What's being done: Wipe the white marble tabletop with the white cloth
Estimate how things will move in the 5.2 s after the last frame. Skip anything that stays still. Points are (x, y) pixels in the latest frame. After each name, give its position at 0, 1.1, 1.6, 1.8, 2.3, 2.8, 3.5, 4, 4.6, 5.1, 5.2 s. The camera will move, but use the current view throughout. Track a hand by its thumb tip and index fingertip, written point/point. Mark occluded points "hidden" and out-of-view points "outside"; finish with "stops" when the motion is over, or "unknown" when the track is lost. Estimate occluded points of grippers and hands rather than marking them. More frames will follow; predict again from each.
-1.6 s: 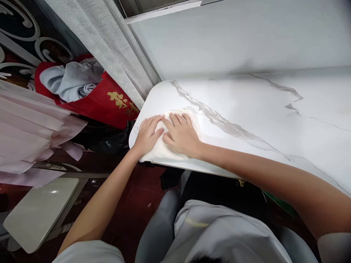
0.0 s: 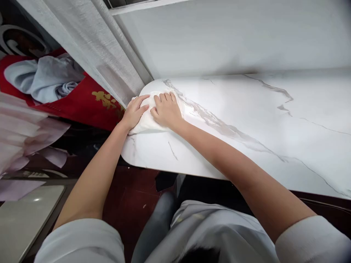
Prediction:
white cloth: (154, 114) (185, 109) (192, 88) (193, 87) (203, 109) (226, 153) (237, 119) (238, 90) (240, 92) (260, 126) (267, 137)
left hand: (148, 106)/(151, 97) (176, 101)/(180, 93) (187, 77)/(188, 72) (186, 78)/(187, 72) (196, 100)/(198, 92) (217, 143)/(216, 127) (233, 108)/(235, 98) (238, 78)/(241, 71) (240, 80)/(242, 73) (257, 114)/(256, 102) (264, 125)/(261, 112)
right hand: (155, 106)/(156, 100) (179, 99)/(179, 94) (192, 65)/(189, 78) (189, 67)/(190, 76) (202, 98)/(199, 94) (226, 144)/(221, 129) (240, 107)/(234, 101) (243, 74)/(240, 75) (247, 72)/(242, 76) (264, 114)/(258, 103) (273, 126)/(265, 113)

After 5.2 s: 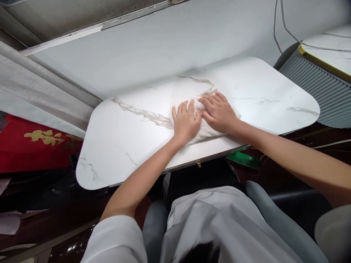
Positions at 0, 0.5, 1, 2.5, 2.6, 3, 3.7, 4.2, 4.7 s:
white cloth: (204, 119) (219, 136) (218, 100) (235, 99) (240, 105) (259, 120) (254, 82) (248, 69) (245, 67)
left hand: (197, 111)/(194, 102) (215, 128)/(210, 115) (215, 92)/(211, 83) (234, 89)/(232, 82) (239, 96)/(236, 88) (261, 112)/(254, 99) (253, 72)/(252, 65) (246, 59)/(244, 54) (247, 56)/(241, 52)
right hand: (201, 110)/(196, 102) (221, 128)/(212, 116) (217, 84)/(215, 84) (238, 89)/(233, 83) (243, 95)/(237, 89) (266, 111)/(256, 101) (256, 70)/(249, 67) (252, 59)/(247, 54) (244, 56)/(241, 54)

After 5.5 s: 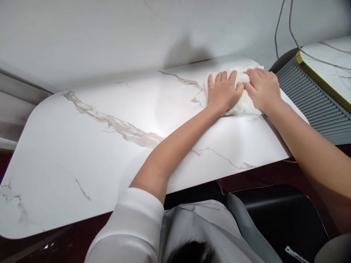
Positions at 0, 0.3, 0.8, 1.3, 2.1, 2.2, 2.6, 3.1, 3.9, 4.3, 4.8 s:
white cloth: (239, 94) (236, 125) (223, 154) (206, 99) (199, 77) (199, 79) (196, 93) (191, 153) (162, 132) (155, 99) (154, 86)
left hand: (238, 83)/(236, 73) (238, 117)/(233, 103) (218, 146)/(216, 128) (202, 87)/(202, 78) (195, 64)/(196, 59) (198, 65)/(196, 58) (192, 83)/(190, 75) (184, 139)/(185, 123) (150, 124)/(156, 111) (145, 91)/(149, 83) (144, 73)/(147, 70)
right hand: (245, 84)/(242, 76) (243, 118)/(240, 105) (224, 143)/(223, 127) (208, 84)/(207, 81) (201, 57)/(203, 63) (202, 63)/(202, 64) (199, 83)/(197, 74) (191, 142)/(190, 122) (157, 124)/(156, 108) (148, 87)/(150, 83) (151, 75)/(150, 70)

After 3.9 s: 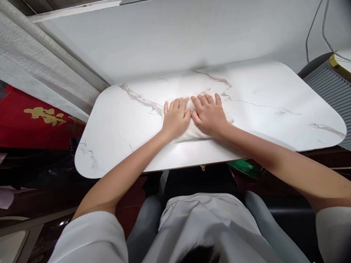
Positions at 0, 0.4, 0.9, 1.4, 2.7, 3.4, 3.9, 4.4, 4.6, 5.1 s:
white cloth: (194, 118) (187, 93) (186, 82) (187, 85) (166, 138) (150, 93) (149, 86) (148, 96) (147, 112) (129, 155)
left hand: (187, 109)/(191, 101) (181, 85)/(184, 79) (181, 71)/(183, 69) (180, 77)/(183, 72) (159, 130)/(161, 118) (143, 87)/(147, 82) (142, 78)/(145, 72) (143, 91)/(145, 83) (138, 105)/(141, 96) (116, 151)/(120, 136)
right hand: (193, 109)/(191, 98) (186, 82)/(185, 79) (187, 73)/(185, 70) (188, 76)/(184, 71) (166, 129)/(160, 115) (142, 83)/(148, 81) (142, 76)/(146, 72) (144, 90)/(148, 83) (141, 106)/(141, 94) (119, 155)/(119, 135)

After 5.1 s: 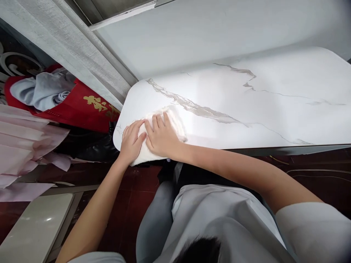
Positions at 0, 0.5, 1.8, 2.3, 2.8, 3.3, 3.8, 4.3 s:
white cloth: (153, 137) (139, 135) (147, 86) (154, 93) (174, 132) (178, 127) (176, 92) (179, 79)
left hand: (144, 133)/(147, 122) (129, 129)/(134, 119) (139, 80)/(140, 76) (147, 88)/(149, 82) (164, 125)/(165, 115) (168, 118)/(169, 109) (169, 86)/(172, 80) (173, 69)/(173, 67)
right hand: (146, 136)/(147, 120) (130, 132)/(131, 119) (142, 73)/(143, 79) (151, 88)/(150, 82) (171, 131)/(166, 118) (174, 122)/(169, 112) (174, 85)/(170, 80) (173, 66)/(175, 68)

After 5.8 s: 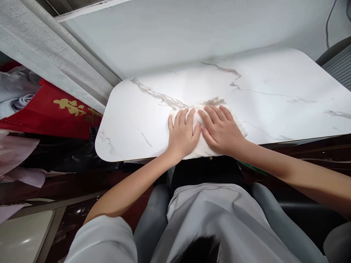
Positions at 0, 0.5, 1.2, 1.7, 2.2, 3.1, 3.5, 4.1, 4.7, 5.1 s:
white cloth: (203, 131) (203, 98) (199, 72) (204, 81) (219, 116) (233, 103) (228, 77) (226, 69) (236, 82) (249, 112)
left hand: (195, 124)/(195, 111) (197, 88)/(198, 80) (198, 61)/(196, 57) (199, 73)/(200, 66) (214, 106)/(212, 95) (229, 96)/(230, 85) (226, 67)/(226, 60) (224, 58)/(223, 53) (231, 75)/(229, 67) (247, 104)/(245, 92)
right hand: (201, 128)/(195, 112) (199, 87)/(197, 82) (195, 57)/(194, 63) (204, 73)/(201, 68) (220, 109)/(214, 96) (234, 96)/(228, 86) (230, 66)/(225, 62) (230, 55)/(227, 54) (236, 74)/(232, 67) (252, 104)/(248, 91)

